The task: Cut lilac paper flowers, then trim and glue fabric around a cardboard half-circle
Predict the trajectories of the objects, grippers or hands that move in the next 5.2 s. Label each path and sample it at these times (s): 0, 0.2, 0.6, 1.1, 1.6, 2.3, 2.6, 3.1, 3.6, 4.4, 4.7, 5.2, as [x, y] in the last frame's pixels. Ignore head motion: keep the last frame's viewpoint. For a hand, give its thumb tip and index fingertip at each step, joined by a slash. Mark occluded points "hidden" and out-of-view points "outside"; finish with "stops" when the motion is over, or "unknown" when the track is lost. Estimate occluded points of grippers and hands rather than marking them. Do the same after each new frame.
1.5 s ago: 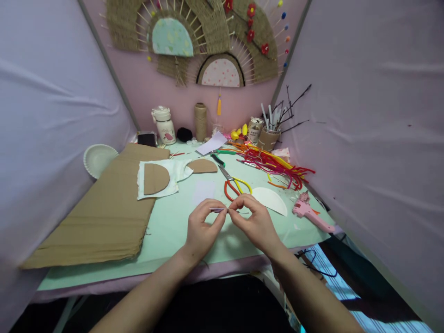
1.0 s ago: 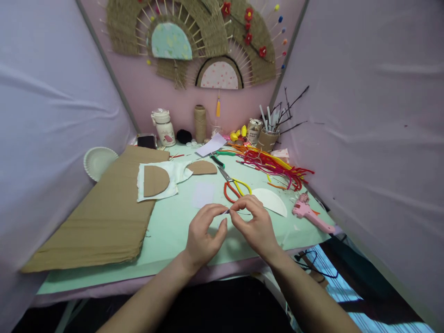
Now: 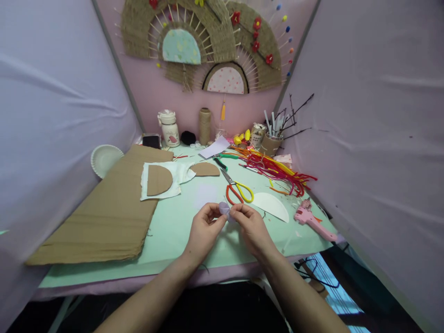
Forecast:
lilac paper flower: [225, 211] [227, 210] [225, 208] [225, 209] [224, 213] [225, 214] [221, 213] [224, 224] [224, 226] [227, 223] [227, 218] [224, 218]
left hand: [228, 214]/[226, 211] [225, 215]/[221, 205] [223, 215]/[229, 207] [228, 214]/[224, 206] [226, 215]/[225, 212] [227, 214]/[226, 212] [225, 214]/[225, 213] [215, 222]/[224, 217] [217, 223]/[226, 218] [224, 225]/[226, 220] [226, 220]/[225, 219] [225, 215]/[223, 215]
right hand: [230, 211]/[231, 214] [231, 209]/[232, 213] [230, 210]/[231, 214] [229, 210]/[230, 214] [228, 212]/[229, 215] [229, 211]/[230, 216] [229, 214]/[230, 217] [232, 222]/[230, 221] [232, 223]/[227, 223] [236, 221]/[230, 222] [231, 217]/[230, 219] [228, 215]/[229, 217]

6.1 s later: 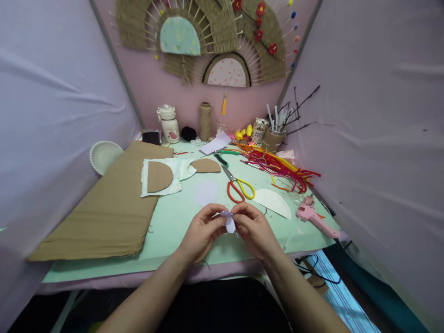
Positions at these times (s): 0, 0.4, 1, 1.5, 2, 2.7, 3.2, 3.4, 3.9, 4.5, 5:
lilac paper flower: [229, 220] [225, 217] [227, 219] [228, 218] [227, 209] [224, 207] [226, 210] [226, 210] [228, 216] [220, 208] [221, 205]
left hand: [227, 216]/[226, 212] [225, 217]/[226, 212] [226, 221]/[227, 214] [229, 223]/[230, 215] [231, 216]/[227, 208] [229, 212]/[224, 206] [232, 218]/[226, 207] [222, 210]/[224, 207] [228, 212]/[227, 214] [219, 205]/[217, 206] [217, 204]/[214, 206]
right hand: [232, 216]/[233, 214] [231, 218]/[229, 214] [230, 217]/[230, 218] [231, 215]/[232, 215] [231, 211]/[232, 213] [229, 209]/[228, 213] [231, 210]/[230, 215] [232, 210]/[230, 214] [230, 213]/[229, 217] [231, 209]/[230, 205] [228, 206]/[230, 209]

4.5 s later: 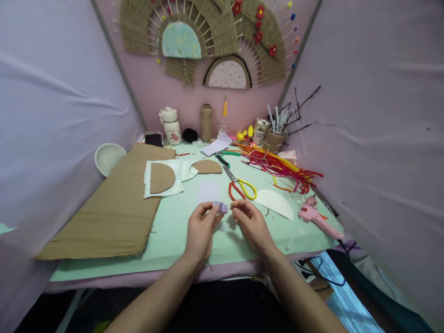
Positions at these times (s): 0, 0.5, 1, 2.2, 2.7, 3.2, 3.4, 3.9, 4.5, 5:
lilac paper flower: [221, 208] [222, 206] [225, 206] [228, 224] [223, 226] [223, 206] [225, 208] [223, 210] [216, 201] [219, 210]
left hand: [220, 205]/[218, 207] [218, 205]/[215, 206] [217, 205]/[217, 206] [225, 218]/[224, 224] [225, 217]/[223, 223] [217, 204]/[217, 206] [218, 206]/[219, 209] [216, 207]/[218, 209] [220, 203]/[215, 200] [224, 209]/[219, 205]
right hand: [232, 210]/[231, 205] [229, 206]/[231, 210] [232, 204]/[234, 208] [230, 220]/[230, 226] [231, 217]/[231, 224] [231, 207]/[226, 216] [225, 211]/[222, 215] [221, 217]/[219, 218] [226, 214]/[228, 209] [221, 211]/[223, 199]

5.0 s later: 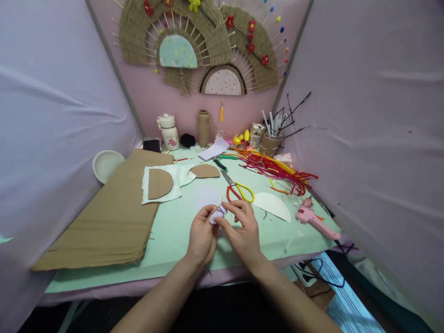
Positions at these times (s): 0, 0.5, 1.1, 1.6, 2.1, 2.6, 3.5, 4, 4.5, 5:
lilac paper flower: [218, 214] [218, 211] [222, 204] [218, 205] [217, 203] [216, 205] [216, 216] [211, 216] [214, 219] [213, 220]
red and white pen: hidden hidden hidden hidden [246, 164] [226, 184] [214, 203] [210, 205] [216, 200] [213, 206]
left hand: [223, 213]/[217, 209] [223, 211]/[220, 207] [225, 208]/[221, 193] [219, 199]/[219, 198] [218, 199]/[217, 197] [219, 200]/[218, 200] [219, 207]/[219, 210] [213, 207]/[213, 206] stops
right hand: [219, 215]/[221, 203] [238, 202]/[232, 198] [230, 199]/[230, 200] [254, 187]/[254, 189] [251, 169]/[253, 165] [234, 190]/[231, 186] [222, 209]/[218, 208] [220, 214]/[218, 203] [224, 209]/[220, 206] [222, 212]/[217, 210]

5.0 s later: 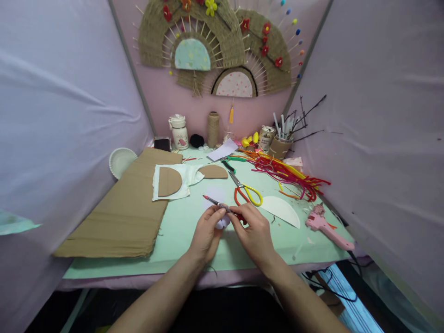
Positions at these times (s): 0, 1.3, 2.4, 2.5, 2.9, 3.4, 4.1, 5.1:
lilac paper flower: [223, 220] [225, 218] [230, 217] [232, 217] [229, 227] [228, 226] [226, 223] [229, 221]
red and white pen: [222, 206] [226, 208] [237, 195] [237, 195] [227, 205] [224, 212] [220, 214] [227, 213]
left hand: [225, 208]/[225, 207] [230, 209]/[219, 195] [232, 211]/[230, 209] [233, 212]/[233, 210] [233, 216]/[236, 214] [231, 216]/[233, 207] [227, 211]/[231, 210] [228, 215]/[215, 192]
right hand: [231, 213]/[226, 211] [238, 215]/[234, 212] [249, 204]/[247, 203] [250, 202]/[248, 201] [239, 208]/[237, 207] [235, 211]/[235, 211] [236, 216]/[234, 217] [239, 217]/[237, 212]

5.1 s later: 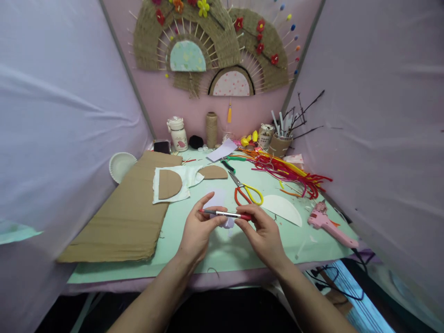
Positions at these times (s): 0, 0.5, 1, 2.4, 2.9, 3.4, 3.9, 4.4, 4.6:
lilac paper flower: [228, 222] [225, 218] [225, 211] [227, 204] [224, 205] [224, 204] [206, 205] [196, 206] [196, 206]
red and white pen: [226, 214] [226, 212] [225, 196] [269, 186] stops
left hand: [227, 216]/[214, 194] [227, 215]/[218, 198] [226, 214]/[222, 202] [222, 203]/[222, 202] [225, 205]/[221, 199] [222, 201]/[219, 199] [204, 197]/[200, 193] [189, 202]/[187, 195] [192, 197]/[189, 187]
right hand: [238, 218]/[236, 213] [236, 212]/[234, 209] [244, 195]/[240, 201] [229, 202]/[227, 203] [229, 202]/[226, 203] [228, 204]/[229, 199] [234, 192]/[235, 190] [215, 188]/[219, 187] [222, 185]/[225, 186]

